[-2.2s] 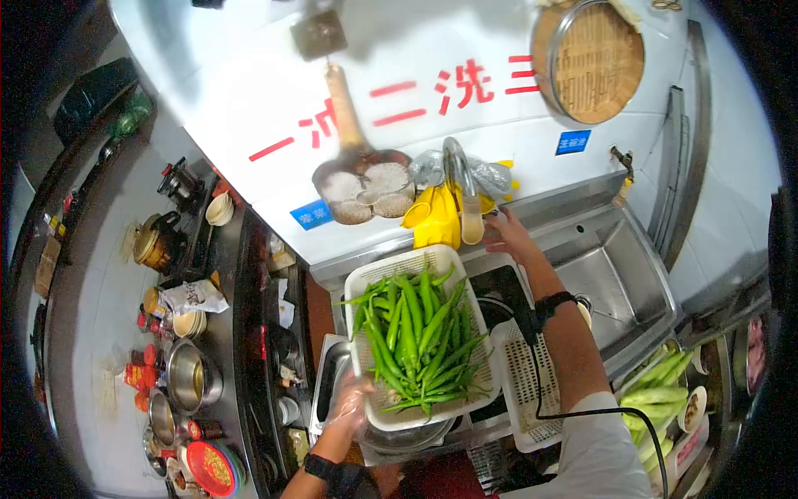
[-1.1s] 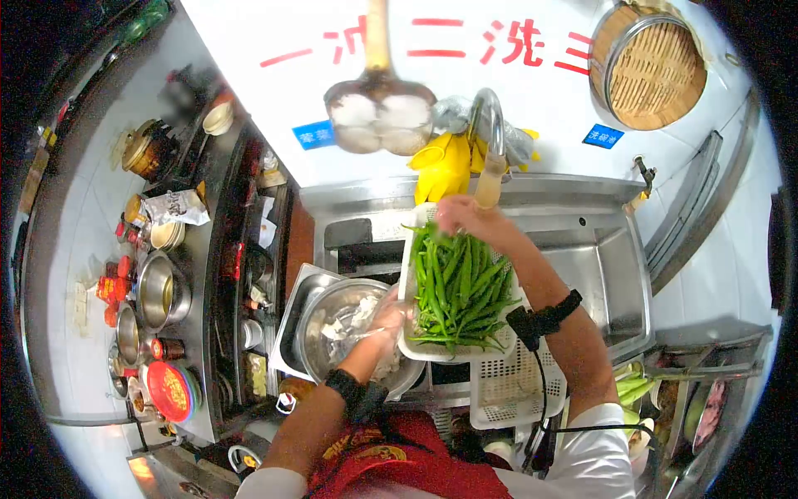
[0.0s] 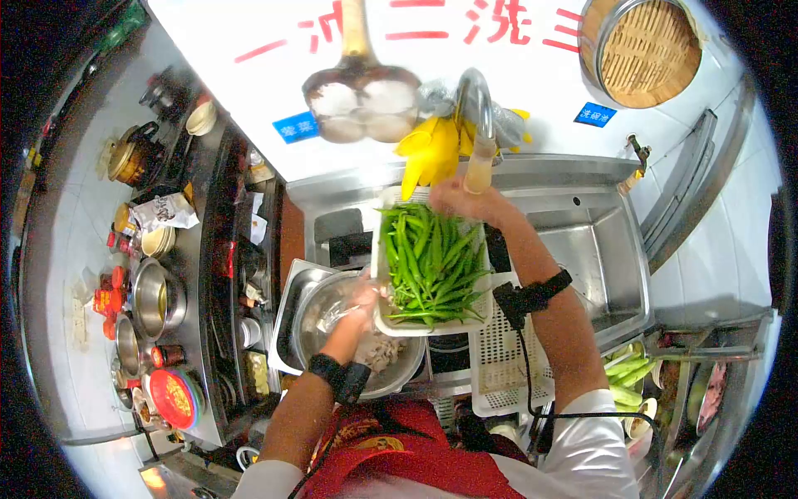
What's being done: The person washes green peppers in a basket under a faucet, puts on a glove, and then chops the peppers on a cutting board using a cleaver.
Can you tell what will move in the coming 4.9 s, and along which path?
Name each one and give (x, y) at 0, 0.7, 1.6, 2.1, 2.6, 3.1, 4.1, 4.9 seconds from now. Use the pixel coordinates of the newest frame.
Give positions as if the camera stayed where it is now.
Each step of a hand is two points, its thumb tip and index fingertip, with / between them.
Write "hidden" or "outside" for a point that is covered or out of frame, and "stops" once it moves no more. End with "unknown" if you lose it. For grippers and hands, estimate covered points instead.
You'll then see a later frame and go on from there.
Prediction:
white basket of green peppers: (431, 264) (398, 240) (416, 238) (429, 250) (439, 253) (446, 253) (388, 275) (439, 277)
left hand: (385, 293)/(385, 268) (368, 281)/(359, 259) (385, 270)/(378, 248) (393, 278)/(389, 260) (399, 285)/(397, 260) (403, 286)/(403, 263) (349, 324)/(343, 298) (393, 313)/(393, 287)
right hand: (433, 194)/(434, 206) (432, 201)/(441, 207) (438, 235)/(439, 241) (434, 226)/(440, 232) (418, 222)/(419, 229) (431, 191)/(430, 205) (420, 223)/(432, 219) (438, 186)/(441, 194)

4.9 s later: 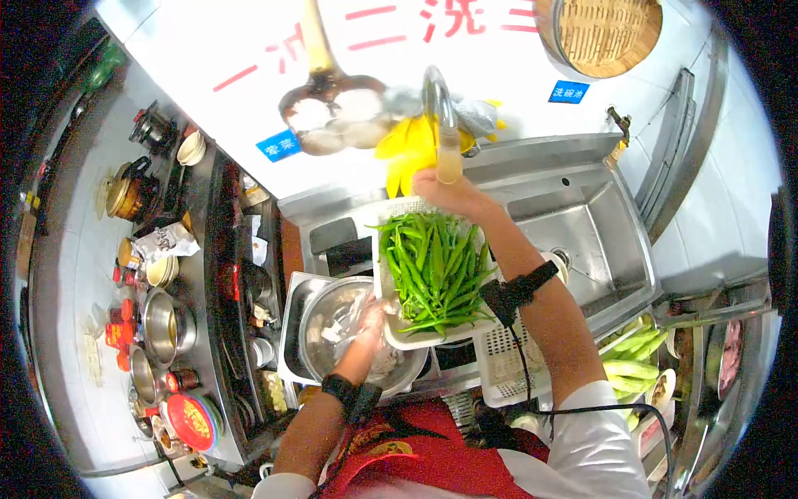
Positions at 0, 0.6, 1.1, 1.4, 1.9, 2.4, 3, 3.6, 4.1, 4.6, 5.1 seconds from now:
white basket of green peppers: (433, 272) (431, 271) (398, 266) (393, 279) (367, 295) (427, 343) (404, 469) (411, 404) (379, 486) outside outside
empty white plastic basket: (512, 343) (512, 343) (512, 343) (512, 343) (520, 329) (526, 363) (526, 363) (526, 363) hidden hidden hidden
left hand: (391, 312)/(390, 287) (392, 306)/(389, 285) (365, 310)/(359, 286) (353, 329)/(347, 305) (318, 346)/(327, 320) (335, 365)/(349, 354) (347, 482)/(354, 468) (382, 430)/(386, 415) outside/(377, 487) outside outside
right hand: (418, 183)/(422, 190) (425, 222)/(431, 223) (460, 162)/(470, 160) (459, 147)/(470, 142) (496, 254)/(484, 250) (457, 495)/(459, 488) outside outside outside outside outside

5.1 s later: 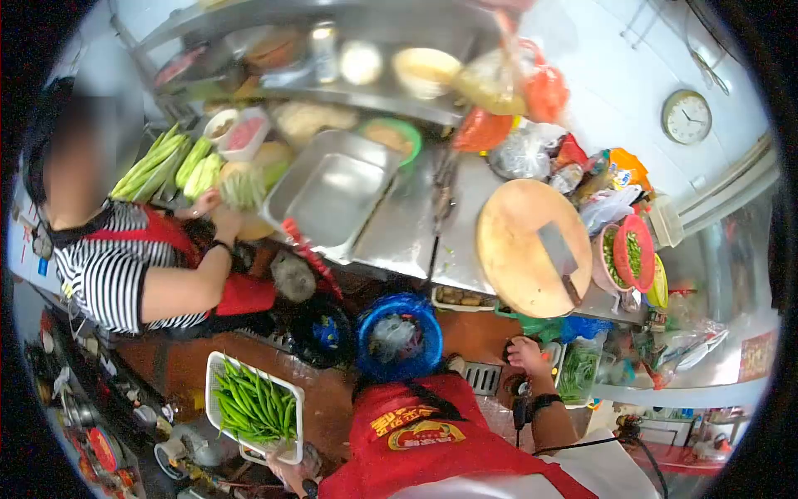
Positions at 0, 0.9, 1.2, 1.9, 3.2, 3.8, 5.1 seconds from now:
white basket of green peppers: (256, 405) (488, 223) (484, 210) stops
left hand: (282, 452)/(270, 446) (464, 252)/(445, 239) (459, 225)/(452, 212) (581, 197)/(573, 197) (580, 184)/(585, 193) (564, 202)/(563, 213) (547, 268)/(548, 278)
right hand: (516, 340)/(512, 342) (596, 285)/(593, 285) (585, 289)/(583, 288) (591, 235)/(591, 219) (578, 238)/(582, 232) (568, 249)/(565, 248) (567, 269)/(563, 264)

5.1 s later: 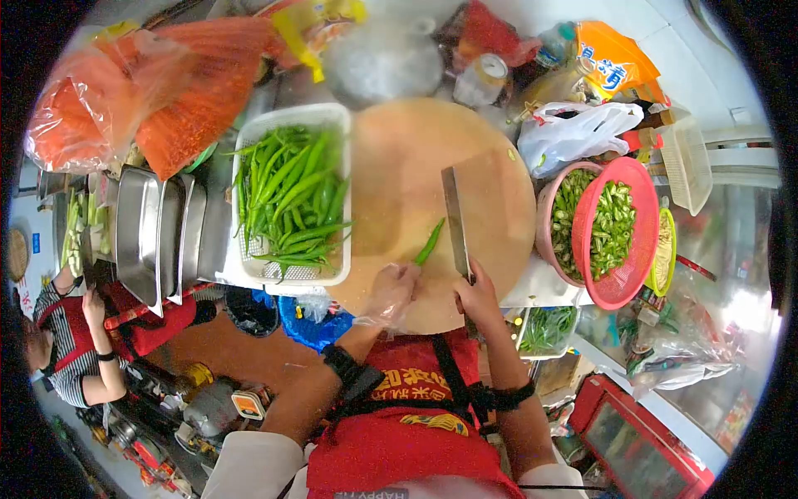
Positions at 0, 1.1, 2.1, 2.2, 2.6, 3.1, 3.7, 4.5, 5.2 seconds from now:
steel cleaver: (455, 222) (453, 219) (442, 228) (445, 227) (434, 235) (430, 243) (450, 240) stops
left hand: (418, 269)/(421, 284) (427, 266)/(420, 267) (424, 264)/(416, 269) (423, 265)/(414, 271) (423, 266)/(416, 271) (420, 268)/(410, 268) (260, 290)/(261, 290) (298, 251)/(295, 241) (419, 279)/(412, 265)
right hand: (453, 276)/(459, 255) (461, 264)/(451, 282) (455, 272)/(448, 265) (454, 276)/(448, 267) (452, 278)/(446, 273) (453, 282)/(452, 300) (469, 278)/(464, 296) (468, 279)/(461, 283) (463, 278)/(456, 275)

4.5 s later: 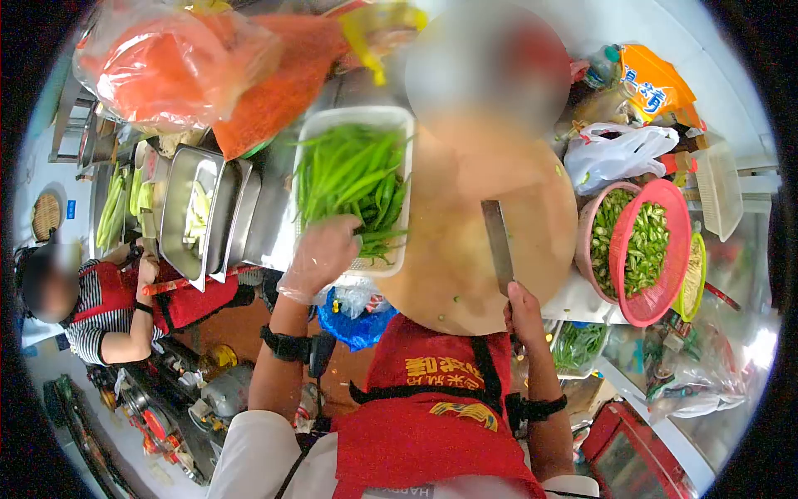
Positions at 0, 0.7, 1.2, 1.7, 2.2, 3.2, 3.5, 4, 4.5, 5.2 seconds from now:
steel cleaver: (497, 246) (495, 241) (487, 230) (485, 232) (482, 233) (475, 242) (491, 242) (494, 245) (494, 244) (493, 236)
left hand: (356, 241)/(354, 231) (465, 280)/(460, 266) (461, 284)/(457, 296) (458, 280)/(454, 287) (460, 271)/(454, 279) (458, 263)/(453, 269) (432, 294)/(430, 290) (370, 256)/(368, 248) (350, 256)/(351, 246) (445, 272)/(440, 276)
right hand: (511, 285)/(503, 289) (506, 282)/(500, 280) (501, 274)/(490, 277) (498, 274)/(486, 278) (496, 276)/(489, 292) (490, 287)/(483, 299) (504, 280)/(498, 298) (506, 285)/(500, 282) (509, 284)/(499, 290) (505, 277)/(496, 290)

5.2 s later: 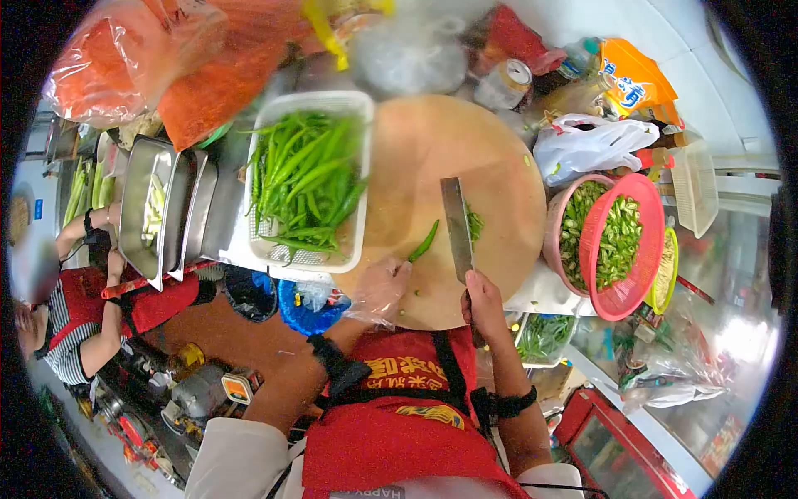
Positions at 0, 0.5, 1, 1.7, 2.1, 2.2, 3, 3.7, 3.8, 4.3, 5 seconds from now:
steel cleaver: (456, 228) (450, 219) (444, 222) (435, 231) (434, 232) (431, 236) (460, 234) (465, 233) (462, 230) (447, 224) (445, 226)
left hand: (407, 266)/(401, 269) (422, 269)/(414, 271) (425, 261)/(419, 264) (426, 262)/(420, 264) (420, 263)/(416, 260) (411, 268)/(407, 267) (315, 257)/(318, 250) (408, 276)/(406, 273) (421, 287)/(413, 287) (419, 283)/(414, 299) (423, 269)/(415, 281)
right hand: (470, 271)/(460, 284) (457, 270)/(450, 265) (456, 271)/(448, 267) (452, 275)/(444, 284) (451, 280)/(444, 282) (453, 278)/(446, 285) (474, 274)/(468, 293) (478, 271)/(469, 288) (474, 269)/(466, 286) (457, 272)/(453, 261) (454, 279)/(449, 268)

